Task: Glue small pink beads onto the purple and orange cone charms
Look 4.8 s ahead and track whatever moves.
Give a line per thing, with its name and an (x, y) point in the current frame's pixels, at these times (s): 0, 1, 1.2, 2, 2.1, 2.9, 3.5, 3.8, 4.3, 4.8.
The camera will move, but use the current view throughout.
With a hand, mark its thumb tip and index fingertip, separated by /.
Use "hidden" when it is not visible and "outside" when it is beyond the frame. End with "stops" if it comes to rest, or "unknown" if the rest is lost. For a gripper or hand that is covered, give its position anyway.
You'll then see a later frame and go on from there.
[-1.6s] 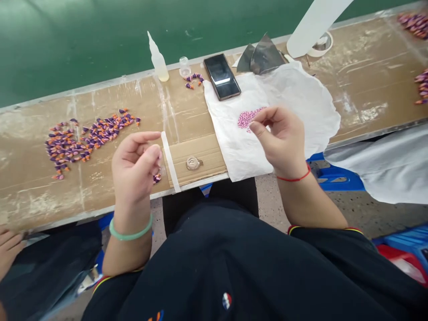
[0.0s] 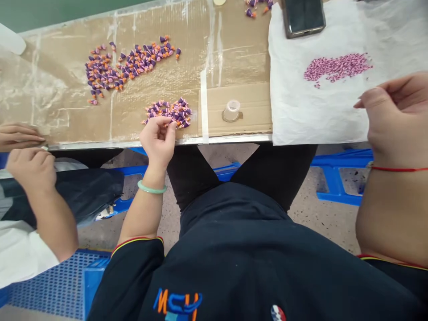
left hand: (177, 124)/(173, 124) (169, 114)/(161, 114) (169, 115)/(161, 115) (174, 118)/(169, 120) (173, 119)/(168, 120) (166, 123)/(157, 123) (263, 122)/(269, 115) (306, 114)/(323, 82) (282, 119)/(306, 97) (286, 102)/(270, 115)
right hand: (357, 94)/(349, 104) (412, 125)/(406, 136) (421, 118)/(409, 133) (414, 87)/(415, 85) (403, 73)/(403, 76) (341, 80)/(340, 85) (359, 67)/(343, 87) (328, 78)/(326, 90) (299, 91)/(307, 99) (282, 105)/(277, 109)

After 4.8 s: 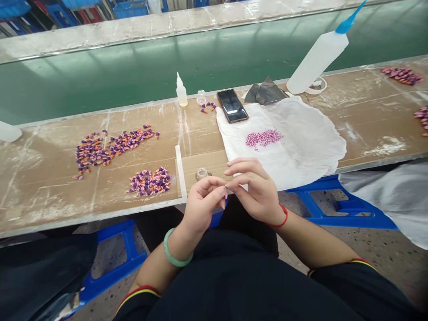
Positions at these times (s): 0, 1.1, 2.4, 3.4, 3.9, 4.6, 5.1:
purple and orange cone charm: (225, 197) (216, 197) hidden (188, 192) (188, 198) (191, 202) (192, 205)
left hand: (230, 187)/(226, 189) (218, 188)/(216, 197) (205, 190)/(207, 200) (191, 193)/(189, 195) (189, 203)/(187, 200) (193, 207)/(190, 205) (195, 210)/(190, 207)
right hand: (231, 185)/(227, 191) (220, 189)/(224, 196) (211, 190)/(213, 197) (204, 173)/(210, 174) (196, 196)/(202, 200) (200, 203)/(204, 210) (201, 202)/(205, 213)

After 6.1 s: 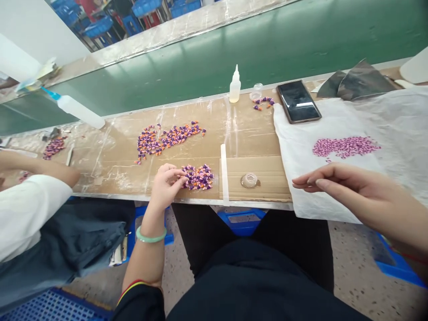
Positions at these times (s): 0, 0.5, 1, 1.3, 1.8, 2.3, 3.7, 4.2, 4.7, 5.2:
purple and orange cone charm: hidden hidden hidden hidden (219, 183) (237, 208) (313, 212) (316, 218) (312, 217) (303, 214)
left hand: (186, 178)/(186, 178) (175, 144)/(176, 145) (181, 140)/(181, 141) (183, 139)/(181, 140) (220, 179)/(216, 181) (234, 201)/(234, 205) (315, 205)/(311, 216) (320, 211)/(314, 222) (321, 208)/(309, 219) (302, 205)/(297, 217)
right hand: (310, 180)/(301, 184) (316, 176)/(306, 178) (314, 175)/(304, 181) (343, 165)/(333, 170) (339, 161)/(339, 165) (334, 161)/(333, 165) (329, 201)/(320, 214) (327, 208)/(332, 221) (329, 208)/(323, 215) (313, 208)/(322, 219)

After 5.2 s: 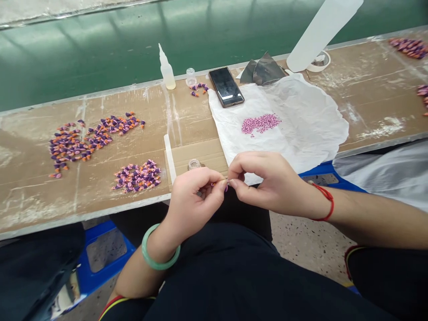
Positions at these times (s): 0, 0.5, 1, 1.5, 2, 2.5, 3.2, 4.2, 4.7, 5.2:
purple and orange cone charm: (226, 188) (195, 185) (187, 187) (176, 180) (177, 181) (177, 182) (178, 180) hidden hidden hidden
purple and orange cone charm: hidden hidden hidden hidden hidden hidden hidden (117, 137) (145, 157) (187, 187)
left hand: (224, 181)/(223, 193) (196, 184)/(195, 186) (190, 189)/(189, 189) (177, 181)/(177, 180) (179, 185)/(177, 181) (180, 187)/(174, 182) (181, 183)/(177, 181) (123, 134)/(121, 135) unknown
right hand: (232, 181)/(238, 189) (216, 170)/(221, 175) (196, 163)/(205, 163) (188, 171)/(193, 174) (184, 181)/(190, 184) (183, 185)/(186, 190) (187, 179)/(190, 186) (274, 119)/(269, 125) (256, 136)/(255, 140) (252, 136)/(251, 141)

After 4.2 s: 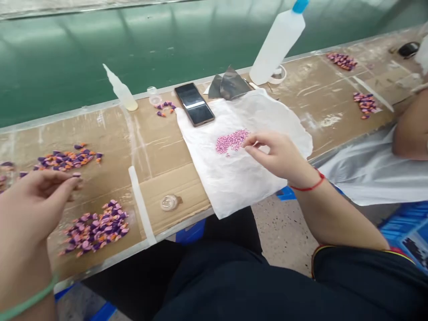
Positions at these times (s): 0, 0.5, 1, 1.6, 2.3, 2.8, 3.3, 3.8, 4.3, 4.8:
purple and orange cone charm: (76, 177) (112, 203) (166, 244) (219, 216) (212, 234) (191, 240) (170, 236) (169, 236) (149, 250) (160, 266)
right hand: (255, 146)/(251, 150) (239, 157)/(238, 161) (235, 156)/(234, 162) (227, 203)/(227, 215) (217, 225)/(224, 234) (206, 230)/(213, 241) (182, 200)/(186, 201) (176, 200)/(183, 202) (162, 244)/(166, 245) (174, 261)/(176, 266)

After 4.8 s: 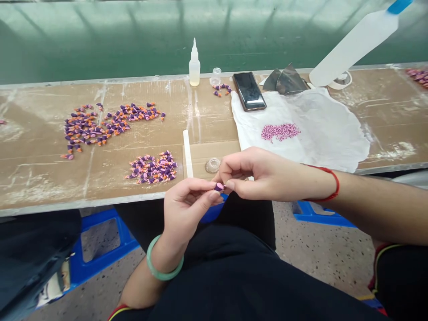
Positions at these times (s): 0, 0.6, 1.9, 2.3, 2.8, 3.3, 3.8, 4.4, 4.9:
purple and orange cone charm: (219, 187) (224, 190) (227, 182) hidden hidden hidden hidden hidden hidden
purple and orange cone charm: hidden hidden hidden hidden hidden hidden (131, 140) (151, 133) (191, 158)
left hand: (222, 191)/(217, 187) (227, 194)/(222, 191) (219, 182)/(227, 183) (152, 151)/(153, 150) (127, 125)/(126, 129) (134, 132)/(135, 134) (125, 132)/(123, 135) (149, 136)/(149, 137) (193, 152)/(189, 160)
right hand: (228, 188)/(229, 192) (226, 194)/(231, 198) (250, 166)/(245, 174) (257, 149)/(251, 156) (261, 148)/(256, 156) (269, 149)/(262, 156) (275, 152)/(268, 157) (296, 147)/(285, 151) (281, 143)/(280, 146)

